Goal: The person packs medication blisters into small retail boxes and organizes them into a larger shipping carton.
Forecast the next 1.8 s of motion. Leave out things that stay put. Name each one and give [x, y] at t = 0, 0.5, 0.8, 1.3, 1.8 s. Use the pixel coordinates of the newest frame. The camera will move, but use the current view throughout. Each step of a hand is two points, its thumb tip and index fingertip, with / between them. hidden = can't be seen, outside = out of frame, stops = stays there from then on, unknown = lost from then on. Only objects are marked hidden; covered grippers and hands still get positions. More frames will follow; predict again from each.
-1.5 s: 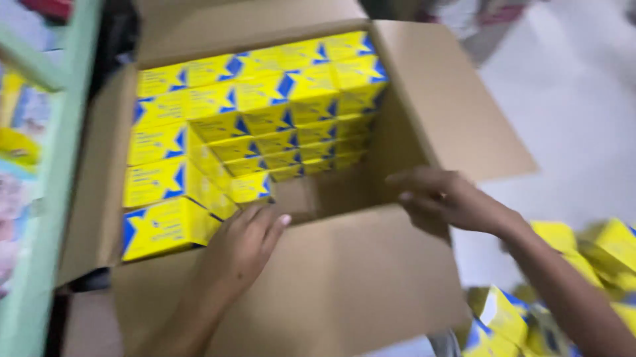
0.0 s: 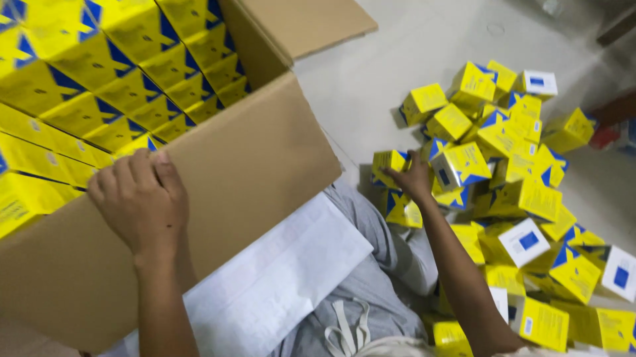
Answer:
small yellow and blue medicine box: [392, 167] [391, 162] [368, 212] [329, 285] [280, 298]
left hand: [153, 163]/[147, 165] [218, 203]/[195, 180] [330, 287]/[307, 240] [340, 341]/[269, 290] [294, 335]/[238, 311]
right hand: [383, 171]/[411, 152] [403, 170]/[417, 154] [375, 230]/[392, 178] [340, 283]/[320, 239] [288, 322]/[274, 269]

